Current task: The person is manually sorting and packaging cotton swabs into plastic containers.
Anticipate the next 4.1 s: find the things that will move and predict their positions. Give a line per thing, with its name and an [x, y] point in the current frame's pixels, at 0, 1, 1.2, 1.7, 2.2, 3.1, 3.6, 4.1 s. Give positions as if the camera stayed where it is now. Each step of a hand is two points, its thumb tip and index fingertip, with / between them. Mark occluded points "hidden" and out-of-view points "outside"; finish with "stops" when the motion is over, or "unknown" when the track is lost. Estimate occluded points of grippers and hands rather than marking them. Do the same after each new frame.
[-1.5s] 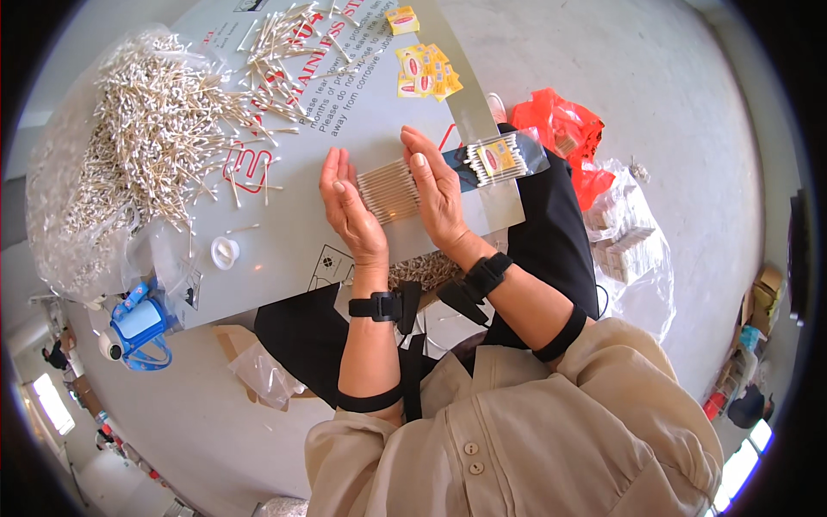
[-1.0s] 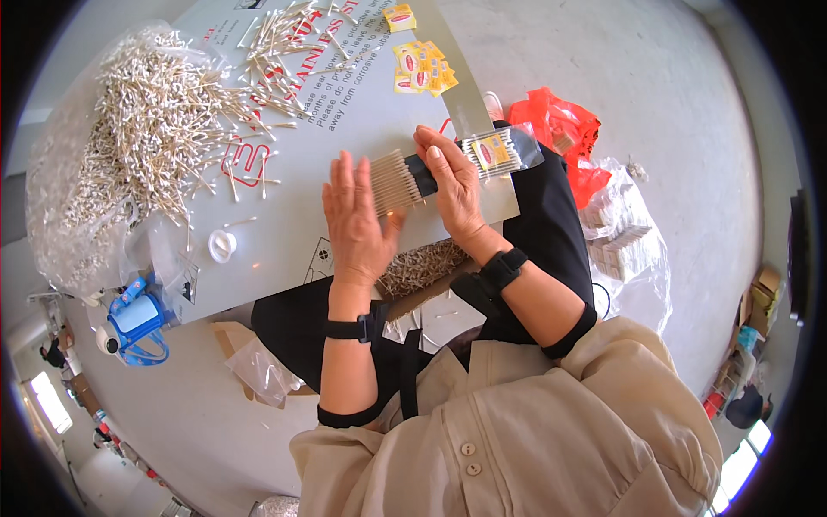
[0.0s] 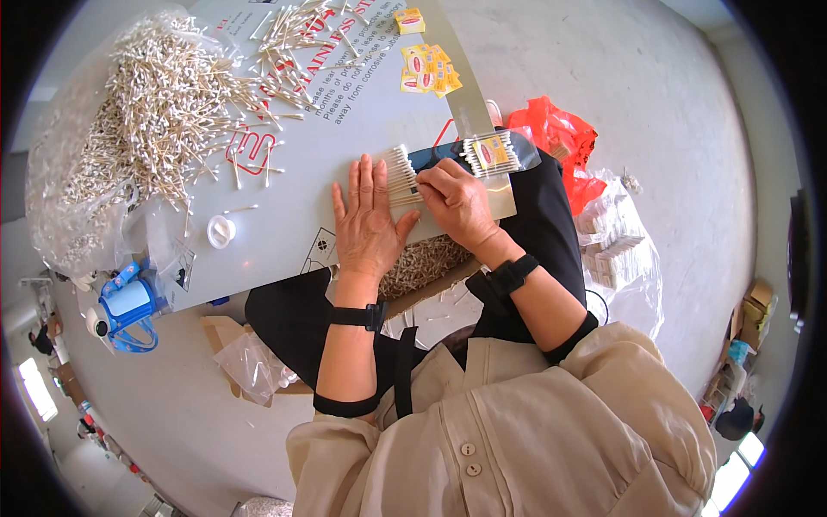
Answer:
right hand: [423, 189]/[423, 187] [420, 178]/[419, 175] [419, 180]/[418, 176] [417, 174]/[415, 172] [410, 164]/[408, 162] [410, 168]/[411, 169] [416, 167]/[412, 159] [424, 174]/[418, 167]

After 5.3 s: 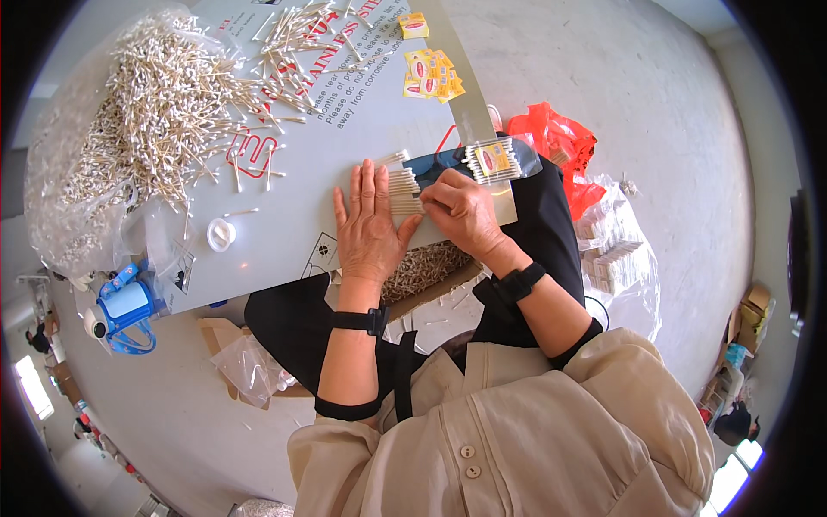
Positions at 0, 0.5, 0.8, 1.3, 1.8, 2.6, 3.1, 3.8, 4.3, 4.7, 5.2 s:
row of wooden cotton swabs: [393, 191] [393, 191] [393, 192] [394, 191] [394, 196] hidden hidden hidden [394, 182] [397, 178] [420, 175]
small bunch of cotton swabs: [390, 158] [390, 158] [390, 158] [390, 158] [381, 162] [385, 134] stops
right hand: [431, 202]/[429, 200] [427, 203]/[425, 188] [426, 204]/[422, 186] [425, 205]/[418, 177] [401, 158]/[398, 148] [414, 219]/[403, 177] [397, 207]/[383, 176] [382, 244]/[375, 193] [401, 269]/[391, 192] [405, 262]/[396, 183] [469, 200]/[488, 136]

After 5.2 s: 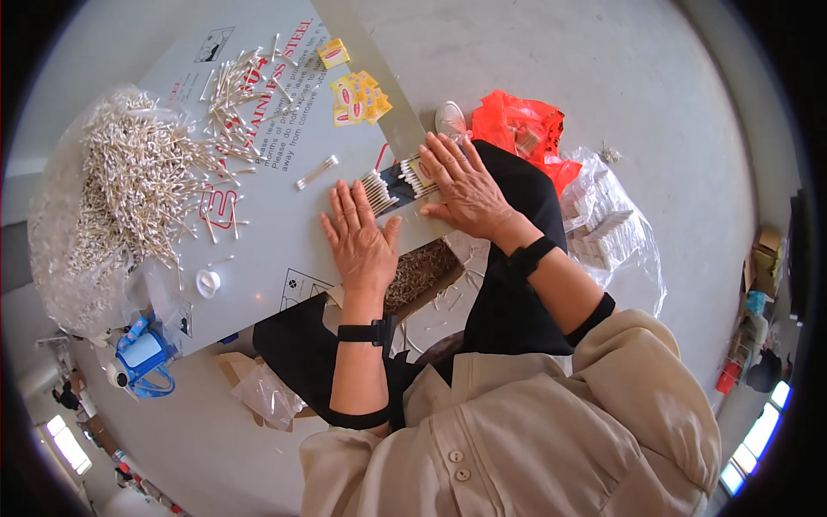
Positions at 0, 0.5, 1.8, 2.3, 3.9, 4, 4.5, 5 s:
row of wooden cotton swabs: [368, 198] hidden [421, 176] [420, 177] hidden hidden hidden hidden

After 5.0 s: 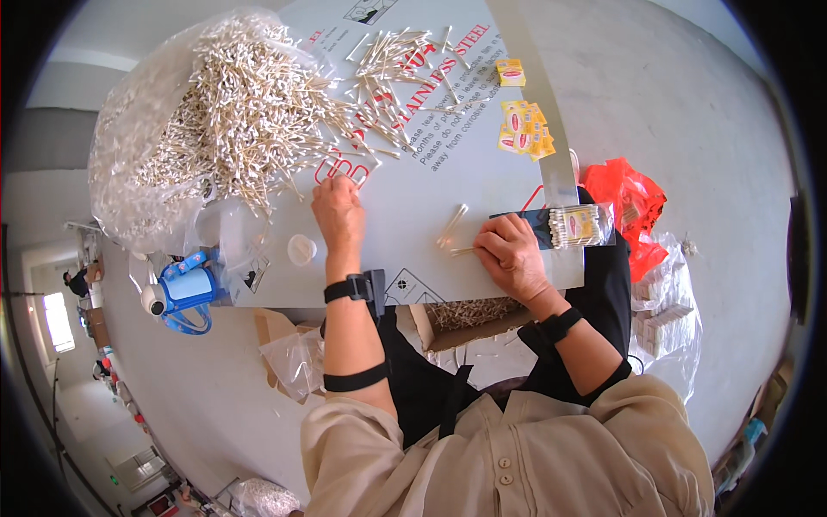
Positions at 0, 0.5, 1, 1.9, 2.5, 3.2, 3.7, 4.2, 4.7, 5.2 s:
left hand: [352, 195]/[351, 188] [371, 164]/[372, 145] [407, 165]/[414, 149] [435, 194]/[437, 191] [430, 217]/[422, 182] [423, 234]/[387, 203] [414, 223]/[412, 220] [423, 218]/[421, 218] [447, 271]/[442, 270] [435, 262]/[430, 259]

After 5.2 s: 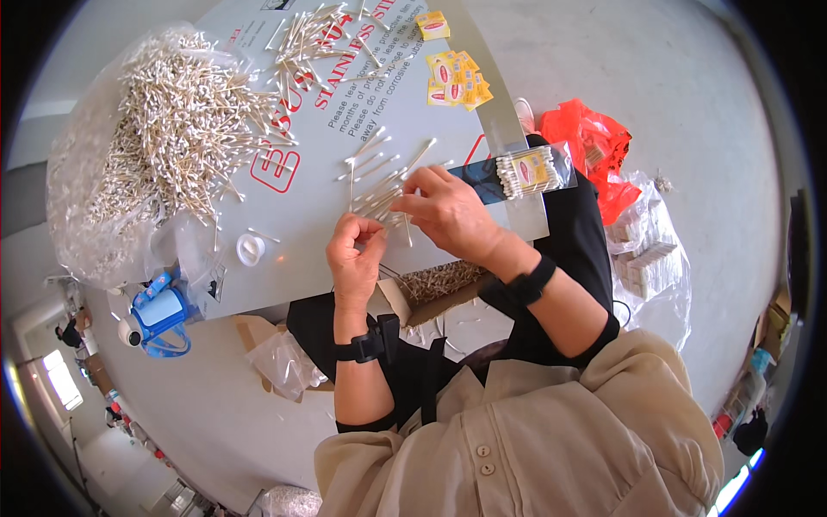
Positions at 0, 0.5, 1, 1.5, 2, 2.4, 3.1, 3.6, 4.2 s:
row of wooden cotton swabs: [384, 191] [388, 193] [398, 191] [406, 183] [406, 190] [419, 192] [411, 192] [411, 190] [420, 187]
left hand: [384, 235]/[377, 234] [371, 239]/[365, 237] [364, 194]/[360, 193] [410, 197]/[381, 161] [426, 214]/[387, 173] [449, 217]/[401, 173] [399, 193]/[356, 161] [368, 183]/[355, 152] [393, 178]/[374, 152]
right hand: [420, 216]/[406, 207] [426, 217]/[425, 212] [441, 228]/[442, 222] [446, 192]/[443, 169] [460, 145]/[456, 136] [424, 158]/[421, 158] [456, 169]/[444, 145] [449, 158]/[433, 135] [457, 133]/[435, 119]

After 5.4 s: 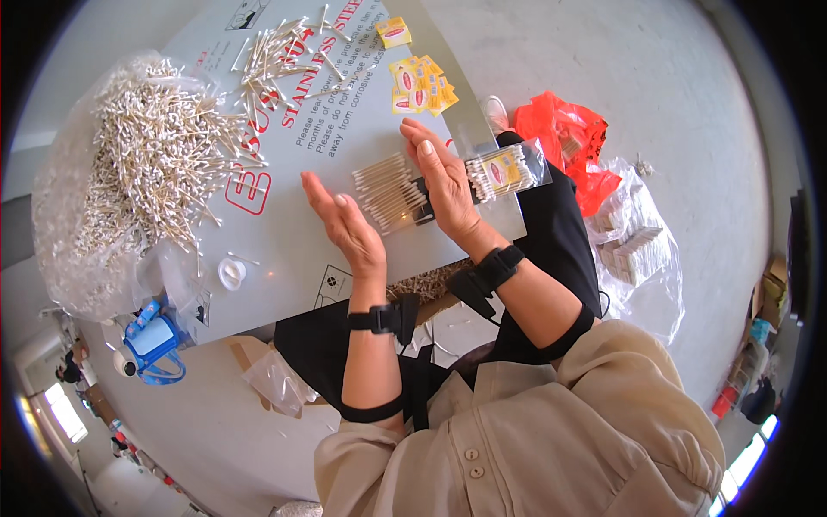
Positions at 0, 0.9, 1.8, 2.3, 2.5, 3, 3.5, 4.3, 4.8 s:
left hand: [366, 194]/[324, 168] [384, 200]/[343, 168] [354, 178]/[337, 149] [417, 230]/[368, 184] [434, 241]/[395, 189] stops
right hand: [424, 144]/[403, 131] [446, 153]/[426, 133] [425, 153]/[410, 132] [449, 181]/[442, 168] [444, 204]/[442, 199] [440, 210]/[438, 207] [438, 202]/[437, 200] [434, 197]/[432, 190] [429, 188]/[428, 185]

